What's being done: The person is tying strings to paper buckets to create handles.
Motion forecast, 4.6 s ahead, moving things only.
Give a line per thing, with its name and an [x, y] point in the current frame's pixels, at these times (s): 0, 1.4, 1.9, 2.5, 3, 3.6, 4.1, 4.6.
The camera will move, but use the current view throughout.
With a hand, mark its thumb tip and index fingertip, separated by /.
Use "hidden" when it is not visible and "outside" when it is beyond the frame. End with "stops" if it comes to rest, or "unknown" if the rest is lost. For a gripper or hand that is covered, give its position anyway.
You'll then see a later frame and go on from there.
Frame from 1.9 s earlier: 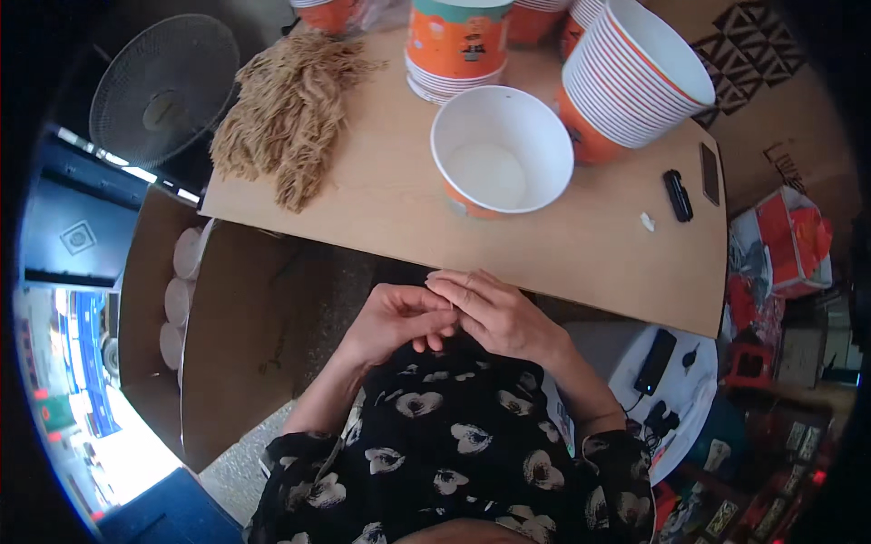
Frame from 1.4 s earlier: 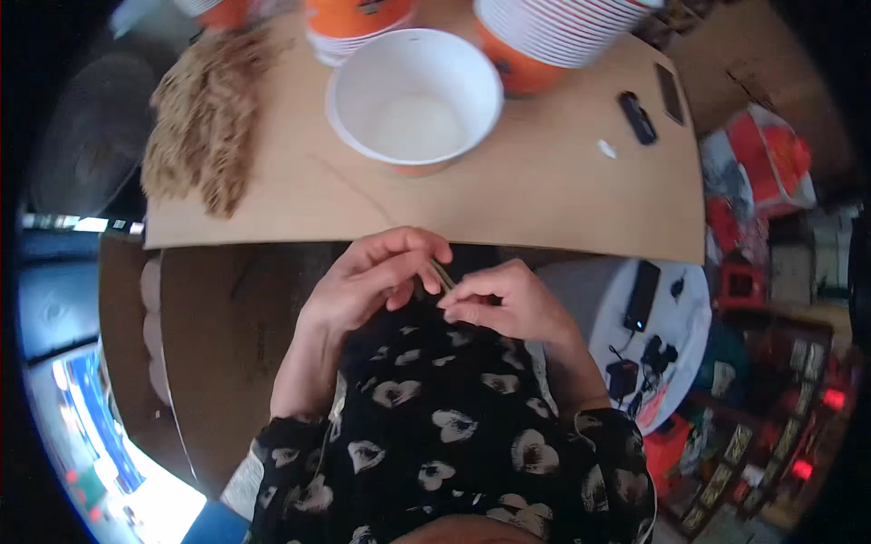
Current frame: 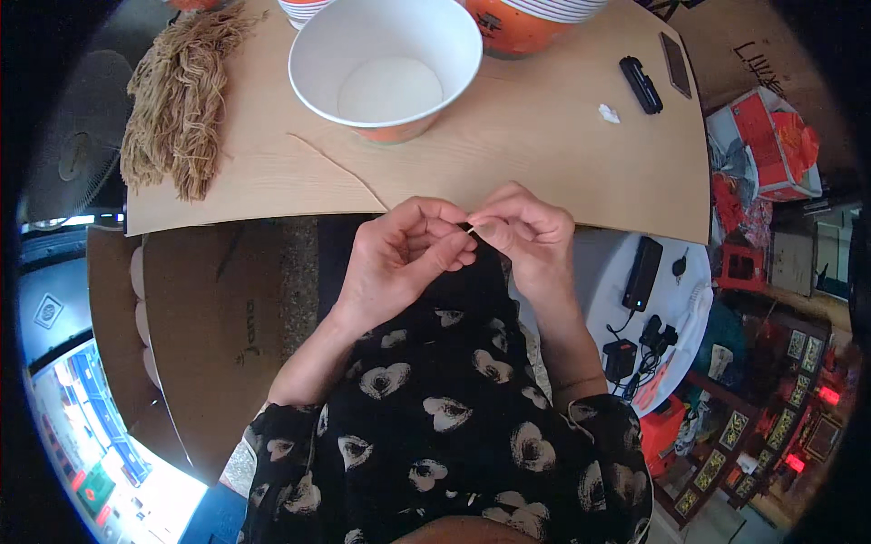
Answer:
orange paper bucket with white interior: [386, 68] [388, 65] [382, 72] [392, 71] [395, 71] [396, 73] [405, 79] [395, 80]
single tan twine string: [374, 197] hidden [444, 134] [439, 126] [449, 127] [452, 130] [455, 131] [464, 135]
left hand: [458, 237]/[459, 220] [355, 127]/[363, 97] [378, 125]/[376, 110] [403, 137]/[404, 115] [409, 138]/[410, 117] [413, 142]/[416, 121] [426, 155]/[436, 124] [442, 125]/[445, 119]
right hand: [478, 227]/[475, 218] [551, 221]/[544, 204] [447, 147]/[460, 135] [441, 136]/[457, 135] [448, 138]/[464, 138] [458, 146]/[467, 139] [467, 144]/[466, 137] [474, 138]/[467, 134]

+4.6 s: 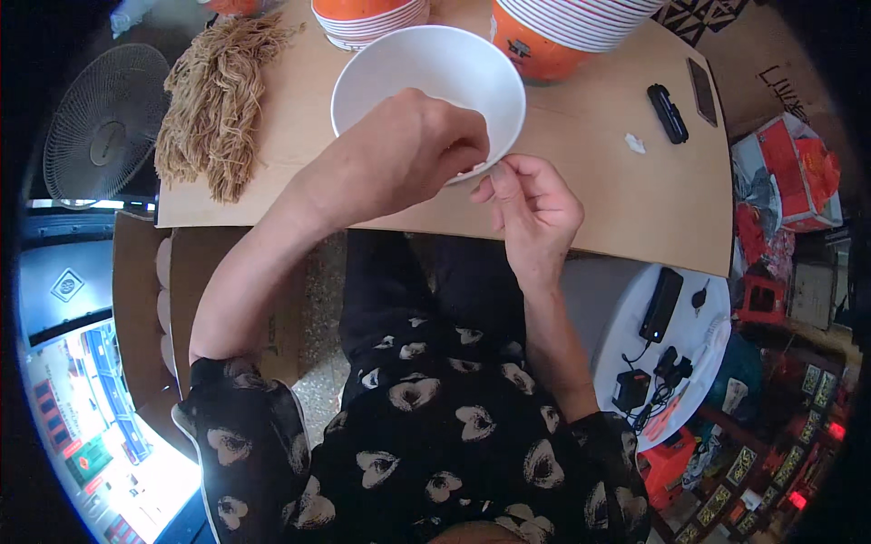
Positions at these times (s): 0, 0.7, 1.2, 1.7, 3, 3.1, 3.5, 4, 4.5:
orange paper bucket with white interior: [429, 105] [295, 133] stops
single tan twine string: [493, 163] [506, 164] [475, 136] hidden [448, 127] [448, 125] [452, 120] [444, 130] [418, 124]
left hand: [472, 153]/[475, 147] [507, 172]/[542, 92] [452, 154]/[485, 104] [463, 145]/[467, 91] [424, 115]/[439, 131] [421, 113]/[437, 130] [425, 123]/[432, 139] [416, 135]/[430, 138] [399, 142]/[410, 125]
right hand: [503, 167]/[496, 162] [502, 133]/[494, 129] [499, 120]/[485, 113] [493, 118]/[483, 111] [471, 115]/[464, 121] [474, 109]/[465, 117] [476, 104]/[473, 112] [462, 106]/[447, 104] [434, 102]/[419, 100]

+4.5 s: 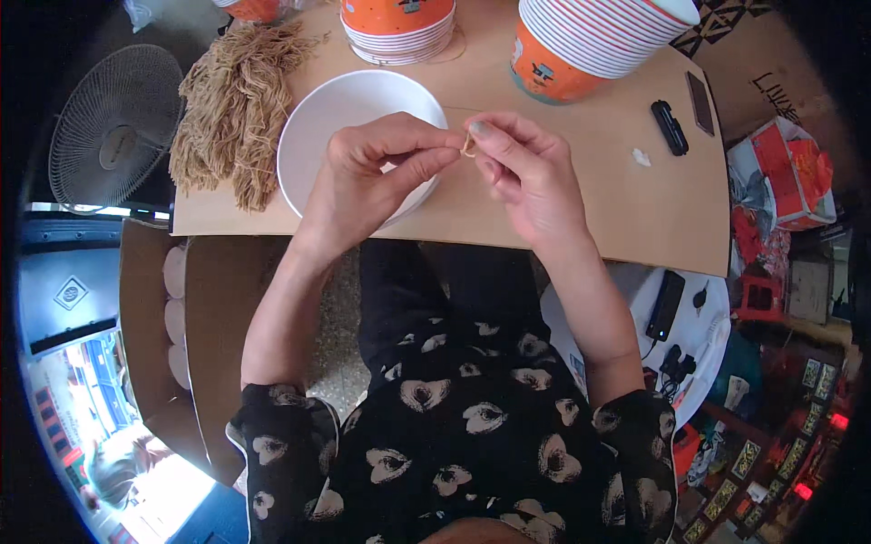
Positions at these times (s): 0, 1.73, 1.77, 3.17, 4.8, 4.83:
single tan twine string: [468, 146] [472, 150] [473, 150] [480, 167] [470, 180] [470, 180]
left hand: [451, 161]/[460, 145] [453, 163]/[464, 155] [453, 164]/[465, 154] [465, 179]/[471, 169] [452, 181]/[458, 173] [452, 181]/[457, 173]
right hand: [484, 127]/[467, 123] [476, 168]/[473, 130] [477, 169]/[473, 130] [496, 174]/[499, 177] [486, 172]/[476, 172] [487, 171]/[477, 171]

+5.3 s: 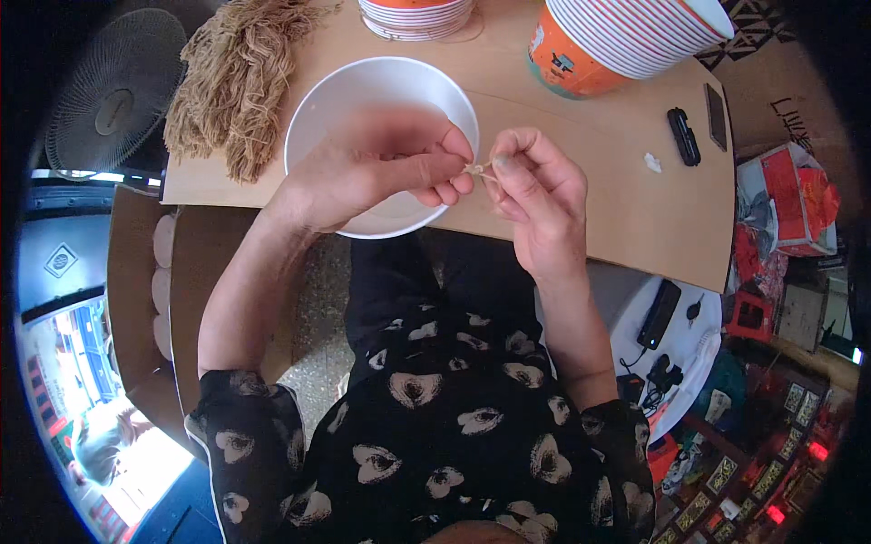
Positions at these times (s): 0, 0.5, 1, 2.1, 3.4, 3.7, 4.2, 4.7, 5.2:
single tan twine string: [479, 170] [481, 169] [482, 167] [478, 175] [505, 164] [502, 168] [513, 186] [519, 167] [515, 154]
left hand: [456, 167]/[464, 160] [459, 177]/[468, 163] [454, 184]/[462, 178] [455, 204]/[457, 195] [481, 167]/[482, 169] [485, 159]/[490, 164] [493, 178]/[493, 177] [493, 159]/[505, 153] [498, 172]/[503, 164]
right hand: [504, 159]/[495, 155] [507, 158]/[497, 157] [511, 155]/[503, 153] [506, 160]/[494, 156] [526, 153]/[512, 144] [525, 164]/[515, 154] [522, 164]/[521, 170] [535, 173]/[536, 163] [530, 146]/[513, 126]

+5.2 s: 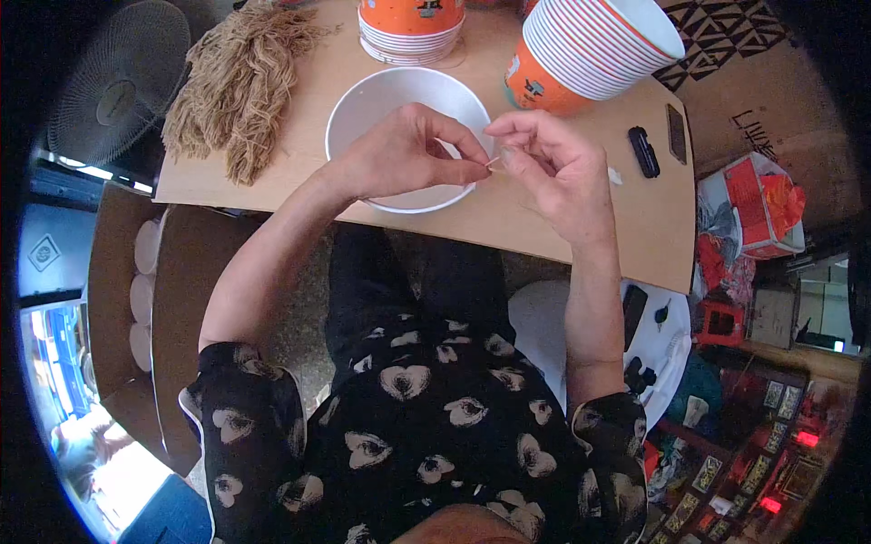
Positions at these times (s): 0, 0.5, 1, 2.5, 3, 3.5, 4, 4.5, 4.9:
single tan twine string: [494, 162] [504, 164] [498, 158] [507, 194] [375, 159] [423, 185] [426, 185] [410, 190] [407, 187]
left hand: [479, 177]/[483, 172] [460, 184]/[463, 184] [469, 199]/[464, 193] [343, 124]/[356, 122] [461, 200]/[494, 134] [503, 265]/[504, 246] [468, 229]/[471, 221] [455, 242]/[466, 234] [465, 264]/[464, 213]
right hand: [507, 154]/[494, 138] [538, 127]/[531, 97] [523, 123]/[516, 97] [651, 274]/[641, 270] [520, 243]/[512, 248] [525, 245]/[519, 250] [547, 210]/[536, 214] [476, 225]/[459, 210] [461, 263]/[460, 255]

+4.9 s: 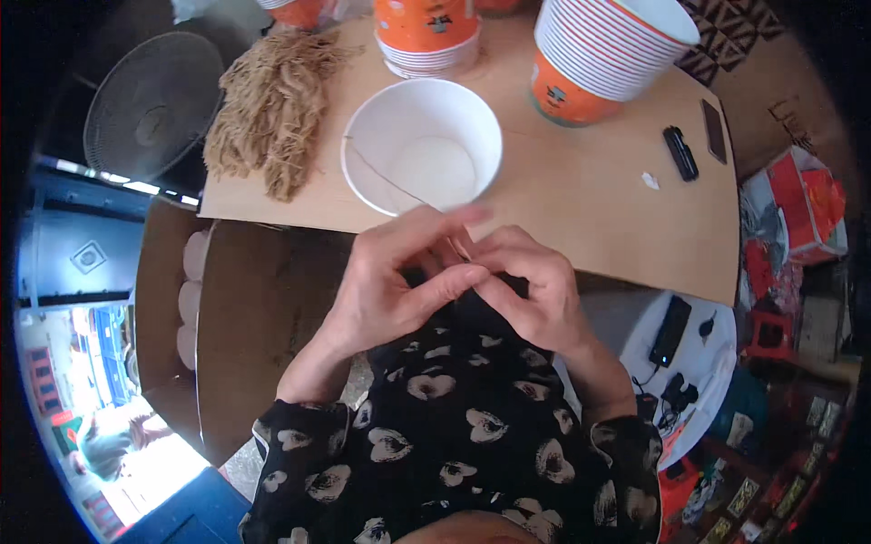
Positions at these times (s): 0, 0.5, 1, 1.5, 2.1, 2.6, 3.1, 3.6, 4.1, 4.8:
single tan twine string: [422, 203] [435, 209] [428, 213] [467, 256] [467, 219] [444, 233] [464, 238] [369, 155] [438, 246] [475, 215]
left hand: [478, 276]/[477, 226] [460, 293]/[454, 280] [463, 282]/[449, 275] [472, 280]/[464, 243] [444, 194]/[445, 177] [439, 203]/[443, 189] [455, 213]/[457, 189] [475, 193]/[481, 184] [470, 193]/[476, 188] [457, 182]/[462, 168]
right hand: [478, 276]/[478, 267] [475, 296]/[475, 286] [482, 292]/[480, 285] [484, 312]/[483, 301] [511, 192]/[517, 189] [483, 191]/[491, 190] [485, 192]/[486, 191] [493, 198]/[492, 193] [495, 203]/[495, 199] [514, 168]/[512, 161]

